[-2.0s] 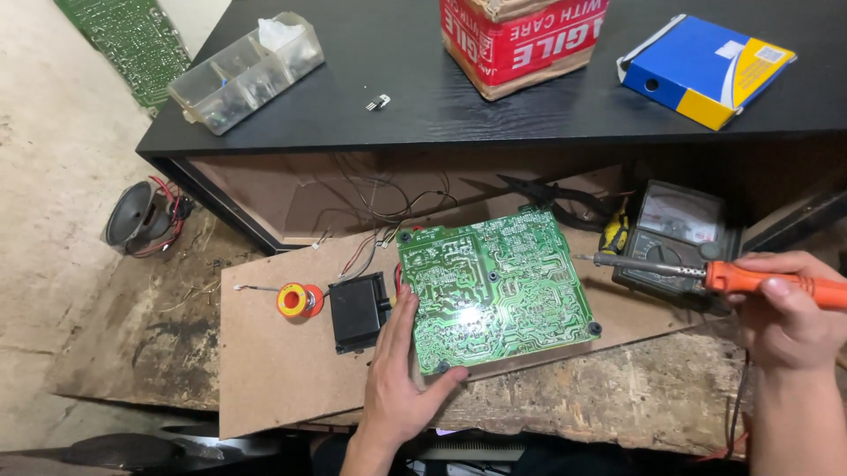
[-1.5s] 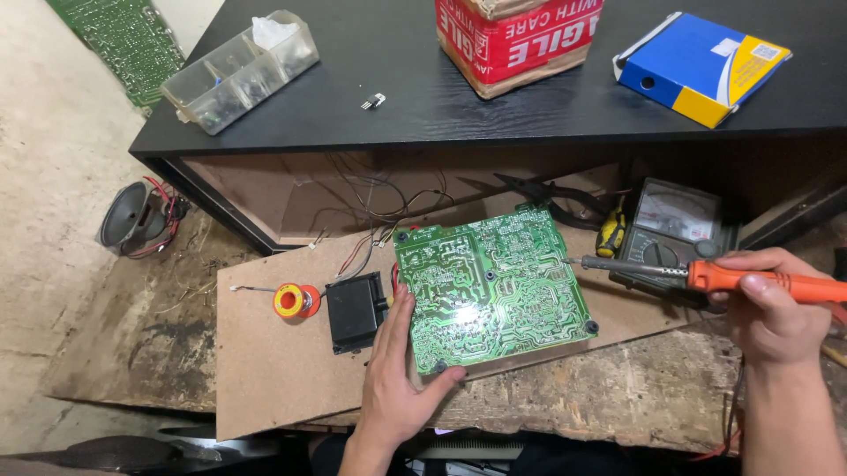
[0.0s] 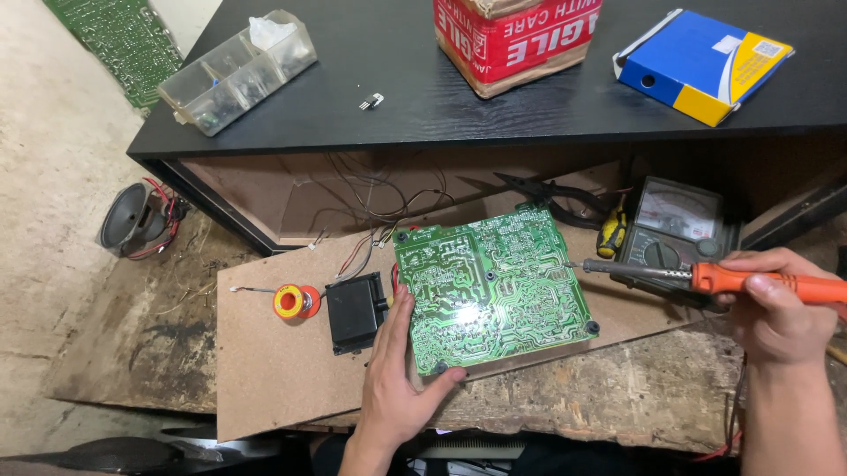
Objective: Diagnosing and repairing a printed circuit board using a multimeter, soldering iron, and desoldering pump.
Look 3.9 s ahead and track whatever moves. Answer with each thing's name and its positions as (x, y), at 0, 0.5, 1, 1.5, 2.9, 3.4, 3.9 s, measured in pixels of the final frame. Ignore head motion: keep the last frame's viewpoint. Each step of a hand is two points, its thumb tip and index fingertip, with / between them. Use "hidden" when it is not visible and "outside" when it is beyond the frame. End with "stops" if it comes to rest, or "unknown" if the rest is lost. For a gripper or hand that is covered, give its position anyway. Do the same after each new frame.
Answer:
orange-handled soldering iron: (716, 279) (722, 274) (720, 280) (724, 285) (720, 283) (835, 295) outside
right hand: (748, 279)/(734, 264) (755, 272)/(744, 261) (753, 278)/(737, 264) (760, 283)/(743, 274) (755, 282)/(737, 269) outside outside

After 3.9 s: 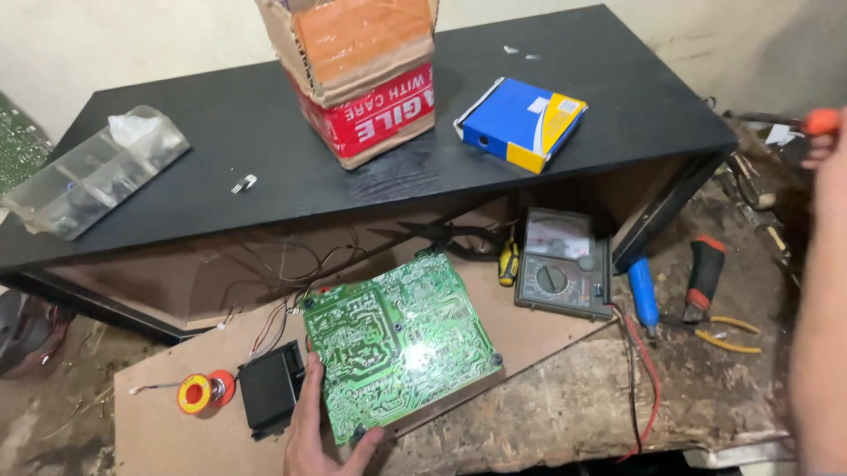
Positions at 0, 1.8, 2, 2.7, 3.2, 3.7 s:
blue and yellow desoldering pump: (642, 286) (642, 286) (642, 286) (688, 256) outside outside
left hand: (381, 424)/(312, 361) outside outside outside outside outside
right hand: (839, 103)/(798, 125) (721, 360)/(716, 339) (707, 342)/(700, 323) (697, 286)/(698, 273) outside outside

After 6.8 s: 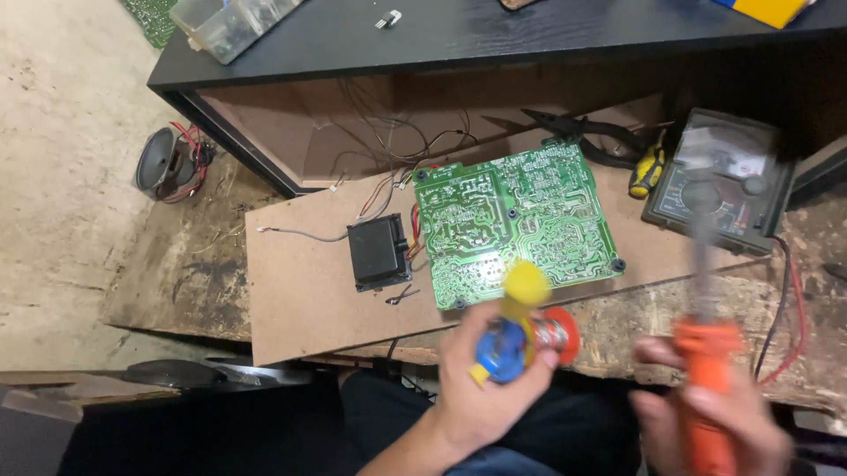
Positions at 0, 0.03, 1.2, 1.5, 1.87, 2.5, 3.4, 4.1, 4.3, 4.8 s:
orange-handled soldering iron: (708, 346) (678, 344) (674, 356) (661, 370) (646, 369) (668, 365) (681, 359) (709, 365) (680, 363) (645, 361)
blue and yellow desoldering pump: (504, 344) (514, 355) (453, 326) (480, 300) (490, 295) (465, 290) (460, 285) (470, 287) (467, 287) (479, 290)
orange and yellow solder spool: (553, 336) (561, 344) (481, 295) (514, 270) (520, 267) (490, 263) (487, 259) (498, 262) (494, 261) (503, 266)
left hand: (549, 352)/(524, 312) (555, 358)/(530, 317) (506, 311)/(455, 290) (524, 294)/(472, 276) (529, 290)/(480, 268) (513, 285)/(460, 266) (512, 284)/(464, 256) (525, 287)/(473, 256) (521, 287)/(470, 256) (529, 292)/(476, 261)
right hand: (687, 397)/(675, 355) (647, 392)/(657, 366) (689, 406)/(692, 365) (686, 407)/(675, 370) (675, 404)/(660, 375) (682, 399)/(695, 368) (696, 391)/(716, 361) (731, 404)/(738, 367) (703, 396)/(711, 361) (661, 387)/(665, 362)

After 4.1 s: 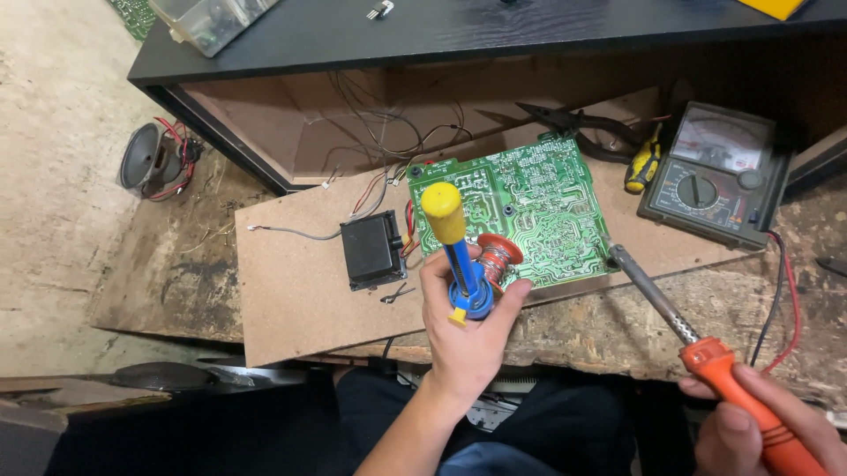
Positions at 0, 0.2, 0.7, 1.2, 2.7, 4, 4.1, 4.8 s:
orange-handled soldering iron: (709, 362) (680, 361) (645, 359) (642, 358) (677, 354) (650, 352) (650, 351) (724, 364)
blue and yellow desoldering pump: (467, 287) (464, 286) (476, 289) (478, 286) (279, 244) (413, 218) (414, 223) (305, 298)
orange and yellow solder spool: (495, 260) (491, 260) (501, 264) (505, 264) (313, 259) (292, 249) stops
left hand: (523, 286)/(469, 255) (520, 286)/(466, 255) (527, 291)/(473, 260) (529, 290)/(473, 260) (306, 234)/(256, 224) (407, 264)/(427, 185) (410, 275)/(429, 191) (286, 358)/(327, 244)
right hand: (732, 402)/(738, 364) (704, 394)/(711, 359) (661, 385)/(665, 360) (658, 384)/(659, 352) (704, 388)/(697, 355) (678, 368)/(684, 343) (679, 367)/(685, 344) (769, 413)/(738, 369)

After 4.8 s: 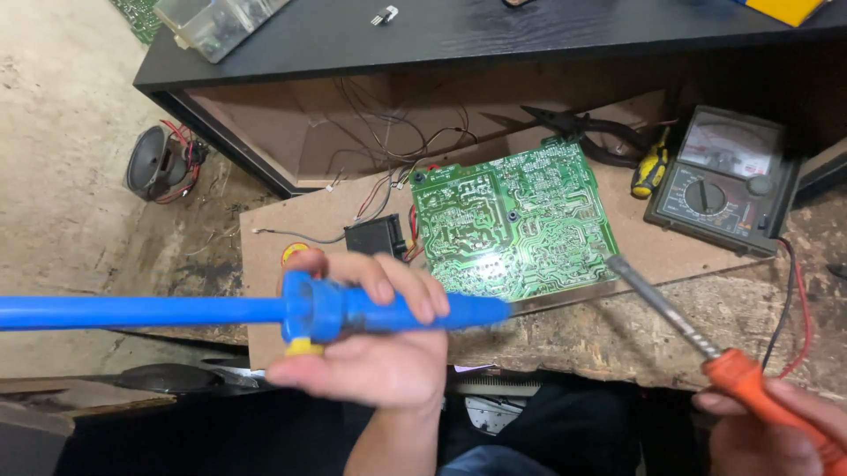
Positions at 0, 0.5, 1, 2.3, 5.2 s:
orange-handled soldering iron: (735, 376) (700, 337) (654, 306) (700, 312) outside
blue and yellow desoldering pump: (311, 312) (555, 422) (507, 381) (392, 255) outside
left hand: (292, 374)/(333, 257) (538, 437)/(544, 407) (486, 402)/(503, 351) (363, 292)/(392, 212) (434, 328)/(421, 299)
right hand: (781, 427)/(749, 381) (751, 386)/(721, 351) (709, 373)/(671, 325) (749, 324)/(727, 297) outside

